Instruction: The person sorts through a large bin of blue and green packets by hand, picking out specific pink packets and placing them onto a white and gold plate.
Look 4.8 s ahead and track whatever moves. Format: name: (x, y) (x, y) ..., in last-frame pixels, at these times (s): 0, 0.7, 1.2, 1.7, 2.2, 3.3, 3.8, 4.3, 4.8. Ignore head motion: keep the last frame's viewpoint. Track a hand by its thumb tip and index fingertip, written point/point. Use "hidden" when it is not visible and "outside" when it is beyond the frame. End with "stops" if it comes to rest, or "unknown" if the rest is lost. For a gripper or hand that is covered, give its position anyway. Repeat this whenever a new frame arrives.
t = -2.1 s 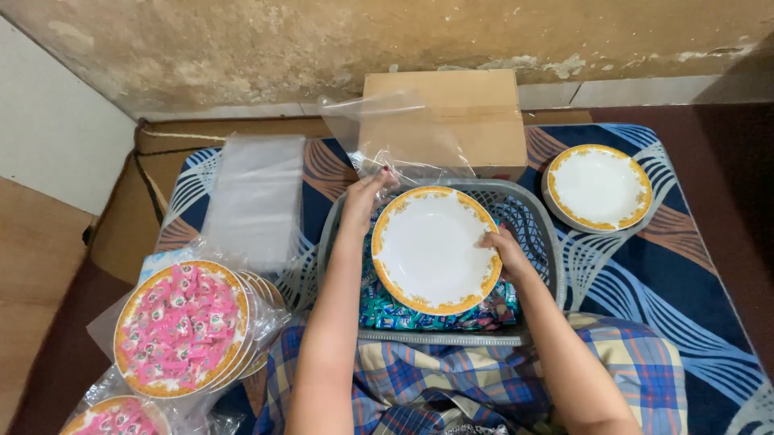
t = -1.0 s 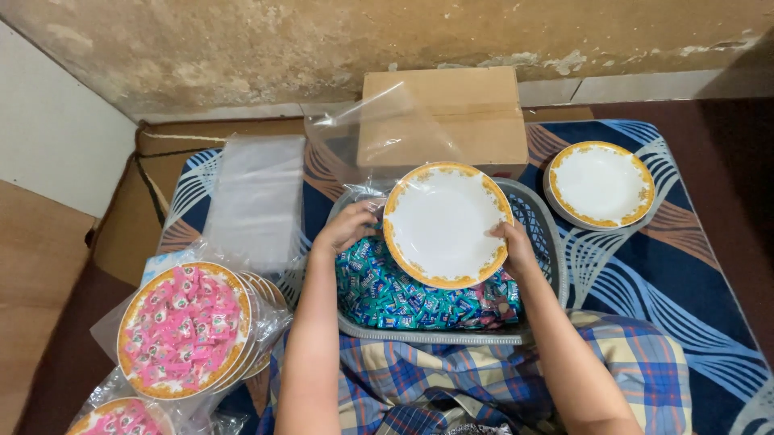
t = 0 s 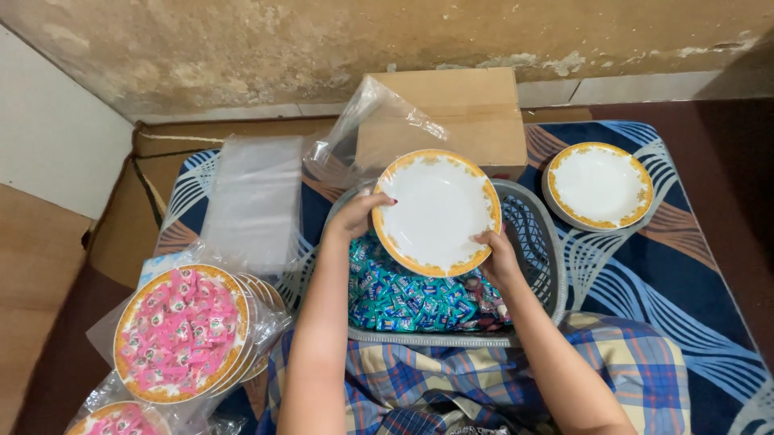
white plate with gold rim: (437, 213) (501, 185) (453, 162) (445, 141) (441, 136) stops
clear plastic bag: (373, 133) (471, 71) (448, 85) (443, 87) hidden hidden hidden hidden hidden
pink candy packet: hidden hidden hidden hidden hidden (480, 241) (479, 207) (465, 159) (464, 144)
pink candy packet: hidden hidden hidden hidden hidden hidden (405, 227) (407, 227) (419, 167)
left hand: (392, 201)/(393, 192) (461, 148)/(456, 148) (402, 152)/(394, 148) (385, 156)/(368, 138) (456, 290)/(466, 278) (460, 274)/(461, 267) (405, 234)/(400, 219) (406, 232)/(399, 224) (418, 176)/(419, 166)
right hand: (480, 239)/(480, 219) (525, 227)/(534, 211) (486, 183)/(491, 179) (508, 158)/(498, 158) (485, 259)/(482, 243) (481, 238)/(476, 239) (485, 212)/(494, 197) (483, 166)/(471, 147) (496, 212)/(493, 200)

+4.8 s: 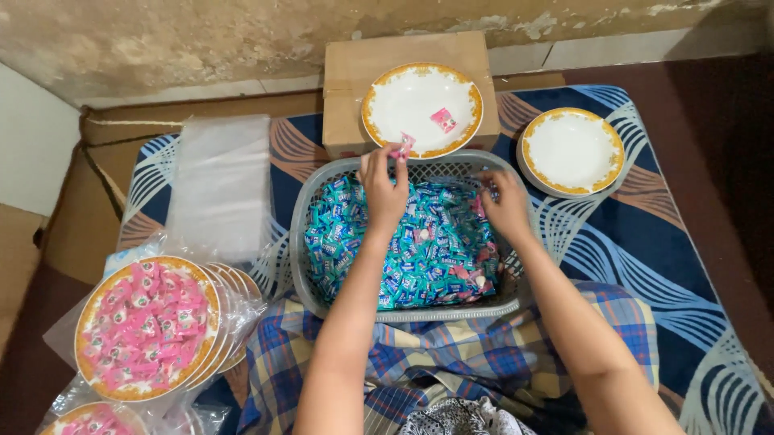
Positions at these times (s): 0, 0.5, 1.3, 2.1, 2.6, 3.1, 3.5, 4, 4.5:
pink candy packet: (402, 147) (422, 119) stops
pink candy packet: hidden hidden (474, 198) (476, 179) (430, 122) stops
pink candy packet: hidden hidden (433, 236) (408, 212) (400, 203) (398, 136) (399, 102) stops
left hand: (401, 156)/(402, 146) (398, 143)/(404, 127) (431, 242)/(435, 221) (410, 218)/(401, 214) (398, 211)/(396, 201) (395, 154)/(400, 139) (376, 172)/(372, 157) (448, 292)/(465, 274) (425, 246)/(432, 242)
right hand: (481, 190)/(477, 178) (478, 214)/(479, 198) (478, 226)/(469, 209) (479, 186)/(481, 179) (472, 145)/(474, 134) (480, 215)/(480, 186) (486, 224)/(485, 209) (482, 260)/(481, 242) (470, 263)/(469, 239)

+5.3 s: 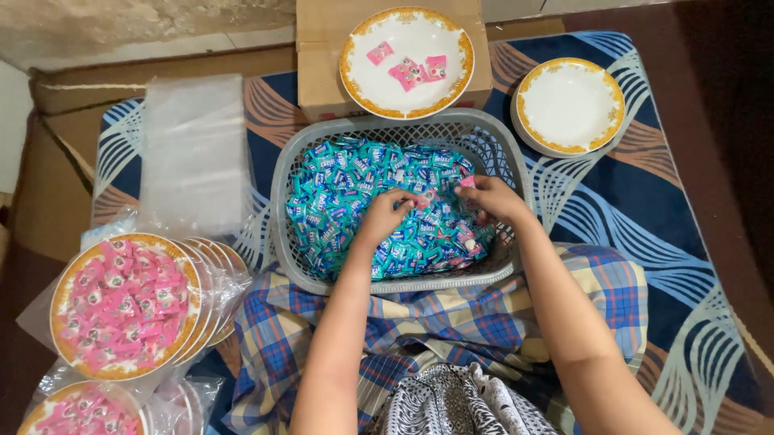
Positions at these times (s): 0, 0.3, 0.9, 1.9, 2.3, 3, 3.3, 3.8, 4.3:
pink candy packet: (422, 199) (407, 167) (383, 91) stops
pink candy packet: (467, 182) (463, 183) (469, 174) (405, 95) (405, 95) (405, 95) (405, 95) (405, 95) hidden
pink candy packet: hidden hidden hidden hidden hidden (471, 195) (476, 183) (456, 125) (426, 90)
pink candy packet: hidden hidden hidden hidden hidden hidden hidden (376, 114) (396, 76)
left hand: (411, 205)/(418, 203) (399, 175)/(401, 175) (363, 109)/(351, 111) (445, 241)/(442, 236) (420, 227)/(433, 215) (450, 238)/(456, 228) (444, 223)/(448, 216) (381, 118)/(379, 107) (362, 96)/(346, 67)
right hand: (460, 194)/(463, 194) (457, 188)/(463, 194) (473, 173)/(471, 171) (461, 225)/(467, 224) (468, 237)/(464, 230) (475, 198)/(471, 185) (478, 183)/(483, 167) (466, 114)/(467, 104) (466, 100)/(461, 82)

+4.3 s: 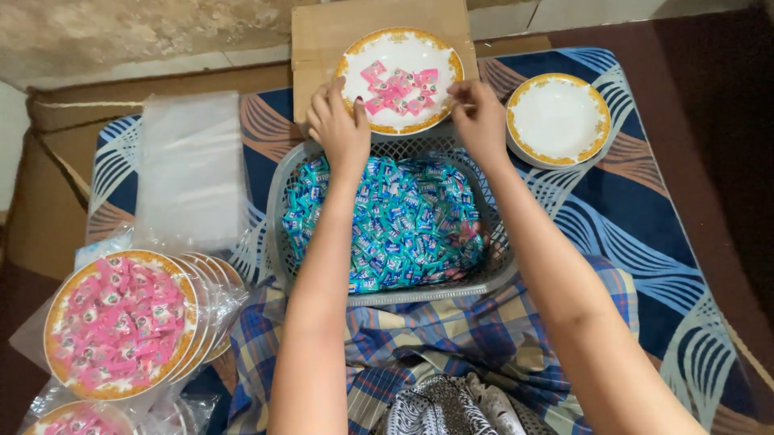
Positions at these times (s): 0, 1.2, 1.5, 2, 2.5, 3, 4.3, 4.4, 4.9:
pink candy packet: hidden hidden hidden hidden hidden hidden (395, 122) (385, 119) (377, 105)
pink candy packet: hidden hidden hidden hidden hidden hidden (445, 118) (440, 110) (419, 103)
left hand: (359, 106)/(342, 79) (415, 182)/(432, 167) (429, 279)/(436, 272) (434, 213)/(443, 211) (410, 181)/(405, 172) (391, 178)/(389, 155) (390, 124)/(387, 113) (377, 120)/(374, 109) (375, 116)/(381, 103)
right hand: (461, 110)/(455, 93) (464, 193)/(444, 175) (478, 259)/(484, 255) (476, 214)/(465, 199) (468, 194)/(463, 187) (464, 213)/(464, 196) (453, 121)/(460, 108) (454, 112)/(451, 99) (461, 123)/(450, 114)

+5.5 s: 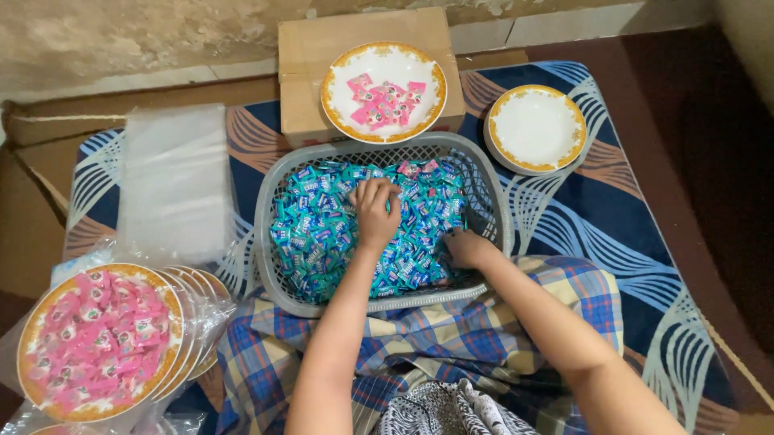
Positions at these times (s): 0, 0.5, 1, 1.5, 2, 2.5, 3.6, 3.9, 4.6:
pink candy packet: hidden (443, 209) (443, 197) (424, 108) (409, 80) stops
pink candy packet: hidden hidden hidden hidden hidden (404, 168) (426, 183) (424, 187) (366, 114)
left hand: (391, 191)/(402, 194) (379, 182)/(393, 180) (402, 182)/(412, 173) (372, 170)/(379, 168) (410, 198)/(419, 189) (405, 172)/(404, 158) (414, 192)/(428, 180) (417, 193)/(426, 189) (360, 123)/(365, 105)
right hand: (453, 261)/(446, 239) (447, 218)/(442, 187) (453, 195)/(444, 189) (429, 111)/(437, 82) (434, 197)/(434, 180) (440, 207)/(441, 194) (452, 196)/(452, 191) (441, 202)/(442, 193) (441, 195)/(442, 190)

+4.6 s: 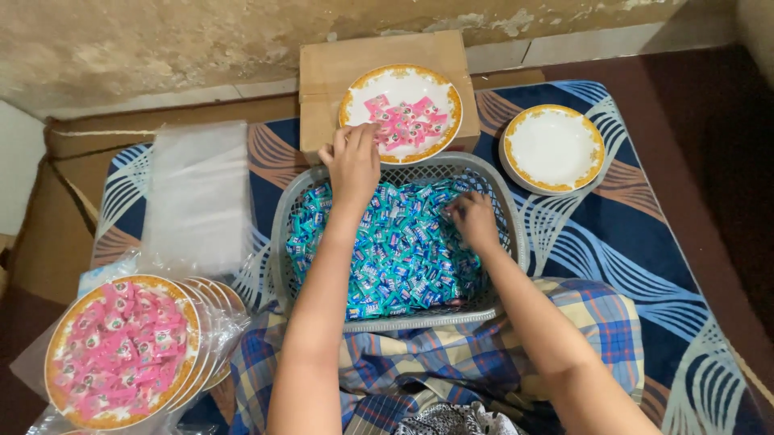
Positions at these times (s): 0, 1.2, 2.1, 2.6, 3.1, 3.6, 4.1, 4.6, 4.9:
left hand: (374, 141)/(379, 125) (423, 231)/(422, 216) (444, 250)/(446, 213) (411, 238)/(411, 217) (386, 226)/(377, 208) (377, 204)/(373, 198) (366, 206)/(374, 200) (386, 225)/(397, 215) (387, 212)/(386, 201)
right hand: (453, 213)/(454, 208) (430, 214)/(437, 206) (454, 222)/(468, 208) (440, 209)/(459, 194) (402, 223)/(422, 206) (411, 217)/(413, 210) (440, 202)/(437, 194) (461, 223)/(459, 211) (445, 226)/(444, 218)

